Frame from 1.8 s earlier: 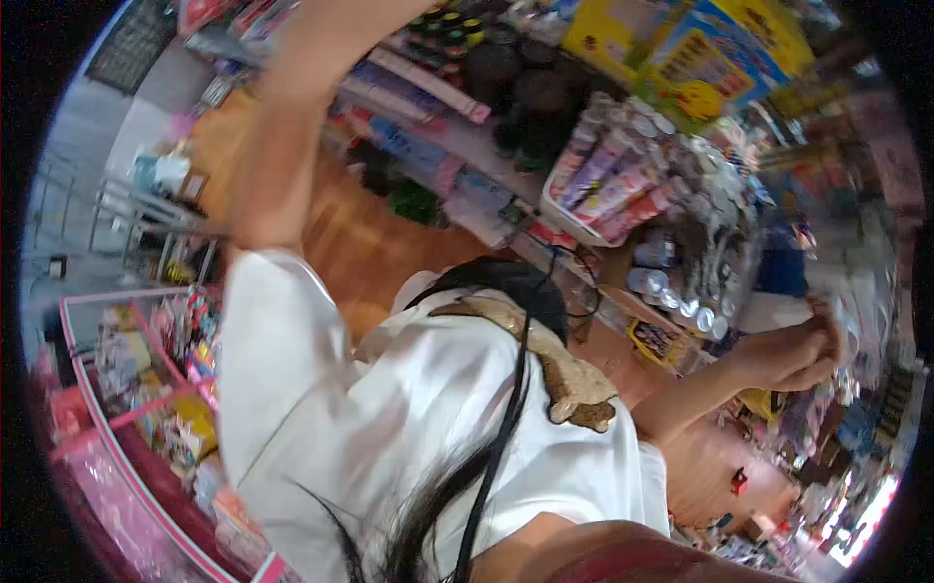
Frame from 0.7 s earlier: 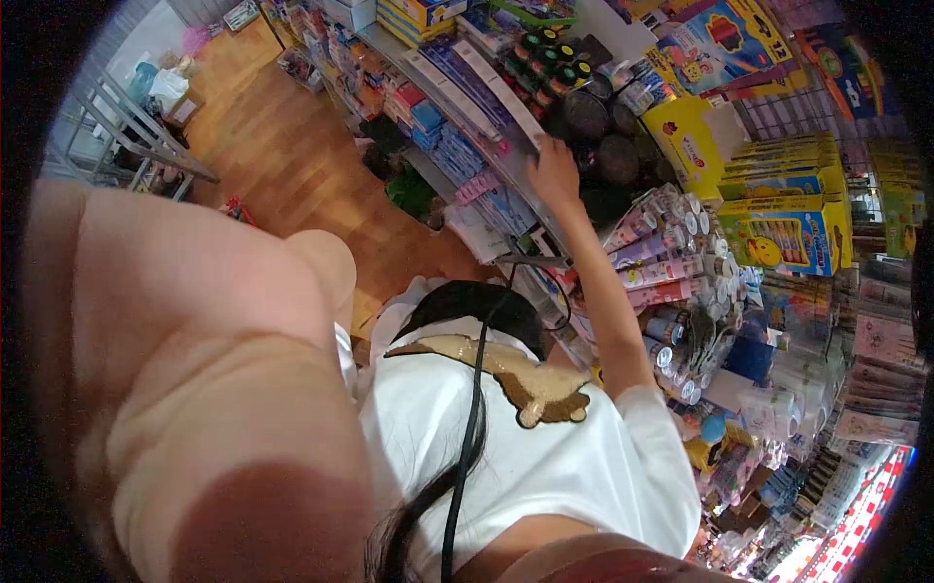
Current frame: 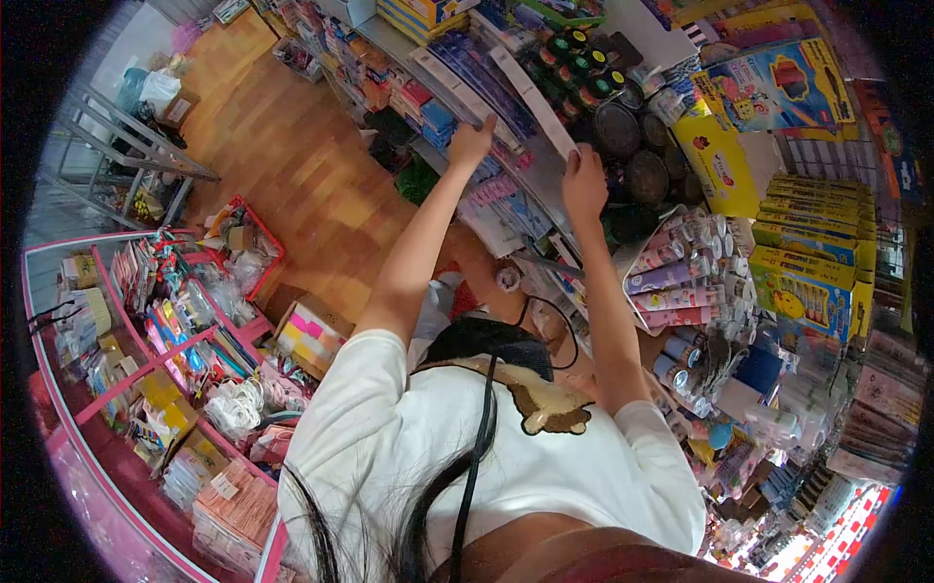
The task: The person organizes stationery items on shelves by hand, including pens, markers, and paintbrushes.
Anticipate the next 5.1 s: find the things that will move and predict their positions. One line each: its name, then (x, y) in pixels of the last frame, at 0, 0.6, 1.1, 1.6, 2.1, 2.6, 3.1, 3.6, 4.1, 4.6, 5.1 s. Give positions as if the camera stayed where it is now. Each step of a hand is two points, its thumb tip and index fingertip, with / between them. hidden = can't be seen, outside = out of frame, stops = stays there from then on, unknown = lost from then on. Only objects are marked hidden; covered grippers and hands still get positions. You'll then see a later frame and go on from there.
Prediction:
long paintbrush pack with pink tab: (534, 102) (578, 223) (572, 298) (671, 412) (724, 393) (844, 428) (896, 337) (895, 330) (894, 286) (894, 296) (909, 341)
long paintbrush pack with pink tab: (458, 90) (436, 156) (561, 141) (734, 318) (771, 357) (770, 377) (755, 356) (751, 353) (745, 341) (735, 355) (777, 366)
left hand: (495, 119)/(480, 140) (444, 180)/(434, 181) (515, 273)/(549, 266) (659, 414)/(681, 418) (711, 439)/(723, 428) (732, 434)/(745, 425) (728, 413)/(734, 405) (727, 406)/(735, 402) (724, 398)/(732, 393) (705, 412)/(714, 407) (708, 439)/(740, 416)
right hand: (573, 154)/(577, 152) (598, 264)/(598, 254) (627, 348)/(614, 333) (707, 474)/(711, 445) (783, 456)/(787, 446) unknown

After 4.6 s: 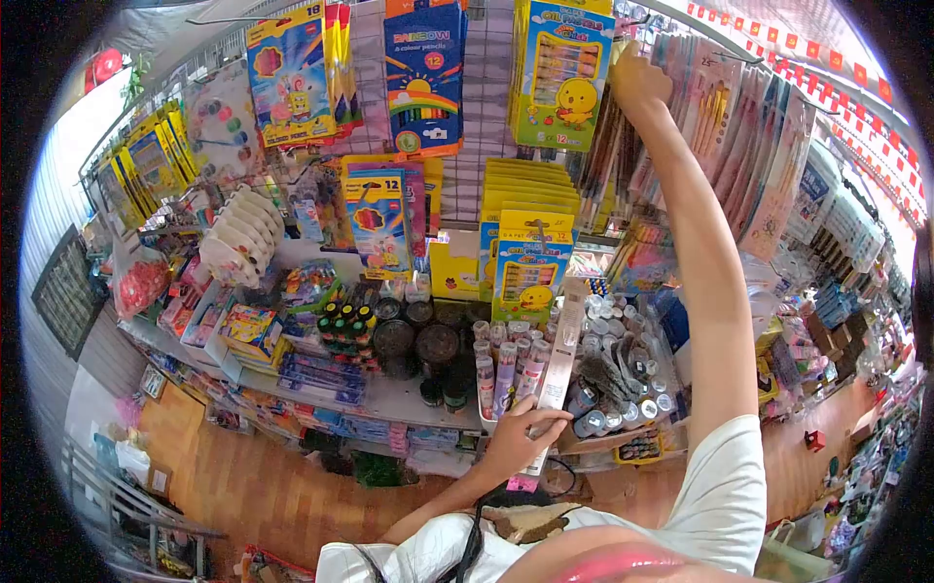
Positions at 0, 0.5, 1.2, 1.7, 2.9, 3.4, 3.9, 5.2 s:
long paintbrush pack with pink tab: (559, 367) (571, 337) (626, 294) (620, 304) (672, 211) (637, 168) (645, 168) (612, 127)
left hand: (561, 425)/(565, 415) (550, 442)/(527, 405) (488, 366)/(490, 361) (502, 203)/(513, 194) (677, 82)/(667, 76) (635, 3)/(632, 7) (634, 4)/(629, 2) (609, 71)/(621, 41)
right hand: (618, 58)/(631, 47) (651, 190)/(650, 182) (750, 221)/(728, 213) (762, 317)/(698, 324) (689, 156)/(671, 153) (661, 68)/(643, 84) (664, 67)/(646, 84) (613, 139)/(638, 119)

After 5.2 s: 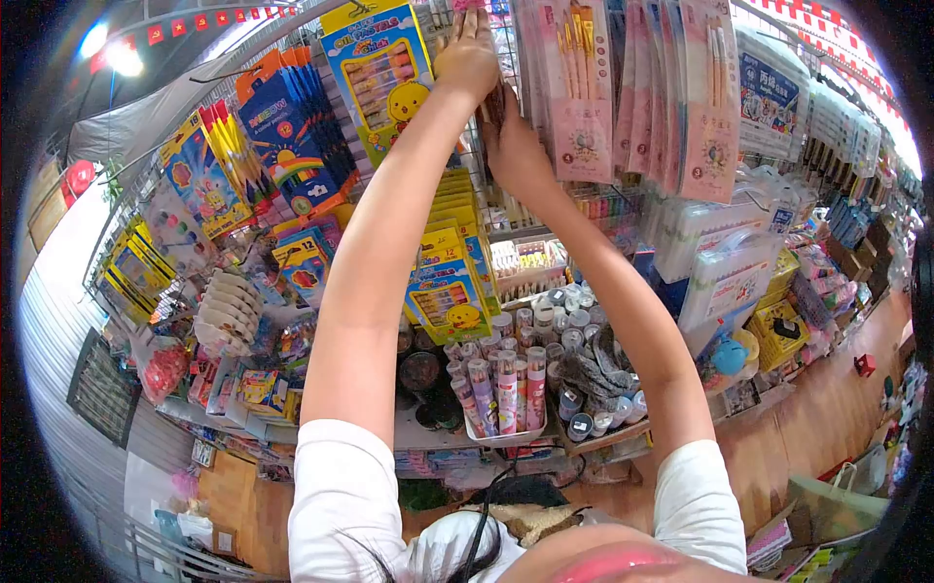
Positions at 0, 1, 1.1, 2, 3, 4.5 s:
left hand: (474, 51)/(474, 14) (414, 265)/(429, 215) (371, 365)/(382, 336) (349, 438)/(349, 407) (349, 442)/(354, 411) (371, 440)/(364, 410)
right hand: (487, 124)/(514, 89) (529, 275)/(541, 228) (544, 321)/(555, 282) (501, 429)/(502, 422) (474, 424)/(472, 419) (450, 448)/(452, 441)

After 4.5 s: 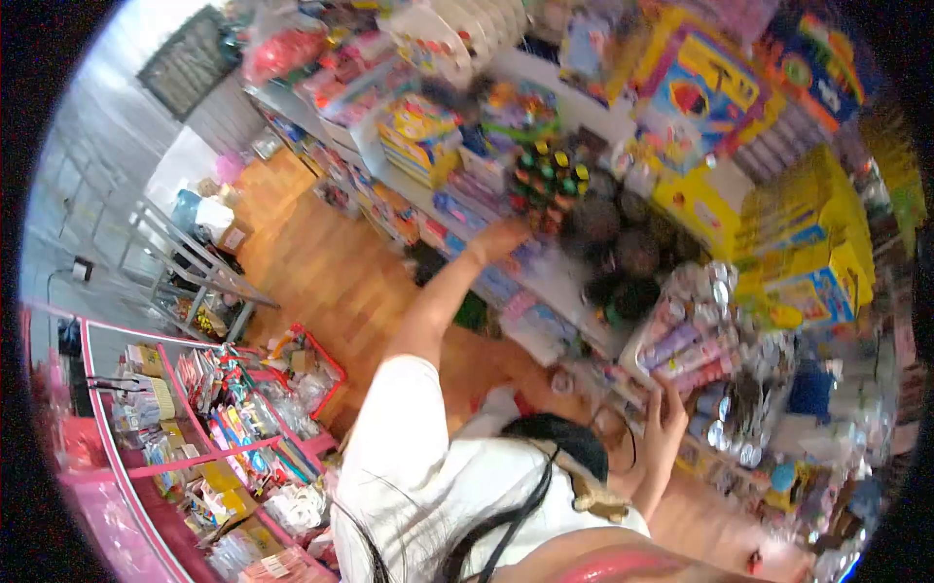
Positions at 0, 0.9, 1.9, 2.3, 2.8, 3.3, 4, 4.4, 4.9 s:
flat blue-purple stationery packs: (482, 222) (500, 233) (513, 237) (513, 246) (508, 245) (497, 249) (488, 232) (495, 234) (505, 239)
left hand: (512, 263)/(532, 230) (548, 271)/(552, 244) (571, 276)/(570, 261) (578, 286)/(582, 273) (576, 289)/(582, 275) (573, 297)/(583, 285) (568, 303)/(583, 295) (523, 316)/(524, 299) (518, 291)/(516, 278)
right hand: (657, 391)/(657, 381) (628, 402)/(633, 387) (640, 429)/(643, 414) (654, 441)/(655, 428) (630, 431)/(632, 418) (544, 307)/(541, 297) (501, 261)/(493, 251) (501, 265)/(494, 253) (516, 338)/(517, 316)

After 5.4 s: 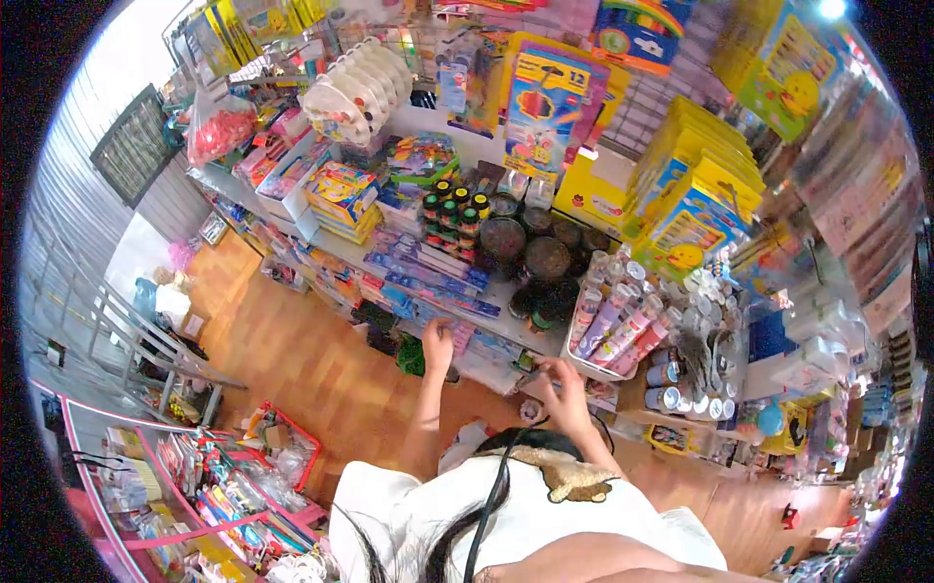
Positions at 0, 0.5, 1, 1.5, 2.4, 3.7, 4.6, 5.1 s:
gray cleaning cloth: (703, 357) (703, 357) (720, 371) (716, 448) (703, 470) (746, 360) (718, 338) (707, 341)
marker set in clear case with blue cartoon label: hidden hidden (782, 269) (782, 269) (792, 285) (703, 398) (673, 433) (666, 410)
left hand: (447, 327)/(450, 320) (664, 355)/(668, 347) (721, 388)/(730, 367) (780, 291)/(770, 255) (798, 309)/(791, 293) (709, 371)/(717, 366) (693, 383)/(690, 373) (675, 371)/(668, 354)
right hand: (545, 378)/(542, 364) (640, 420)/(640, 410) (710, 448)/(725, 438) (733, 454)/(749, 450) (718, 480)/(732, 476) (744, 375)/(769, 352) (710, 381)/(738, 351) (698, 385)/(726, 351)

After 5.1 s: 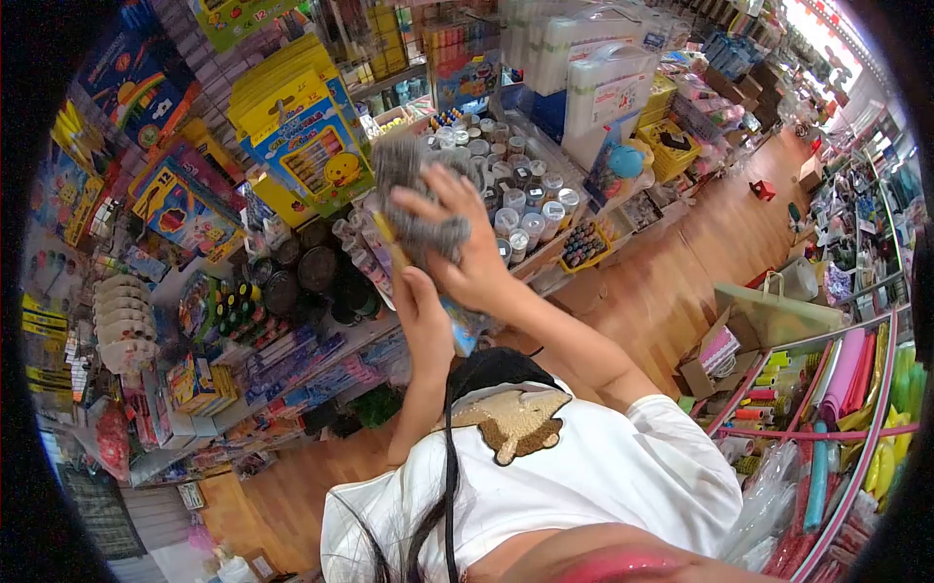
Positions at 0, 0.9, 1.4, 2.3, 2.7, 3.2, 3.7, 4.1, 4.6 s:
gray cleaning cloth: (420, 201) (409, 276) (352, 307) (273, 379) (278, 381) (288, 420) (247, 377) (233, 395) (268, 377)
marker set in clear case with blue cartoon label: (445, 291) (385, 224) (345, 255) (265, 462) (257, 469) (249, 512) (245, 475) (245, 488) (240, 463)
left hand: (397, 266)/(401, 250) (340, 272)/(362, 244) (314, 333)/(332, 292) (251, 476)/(242, 461) (250, 483)/(235, 472) (246, 536)/(239, 524) (261, 493)/(250, 493) (257, 506)/(248, 505) (244, 502)/(238, 485)
right hand: (422, 253)/(402, 204) (418, 319)/(387, 283) (376, 355)/(332, 329) (285, 402)/(276, 387) (273, 401)/(267, 387) (281, 437)/(273, 418) (227, 380)/(232, 379) (247, 422)/(244, 409) (294, 406)/(283, 389)

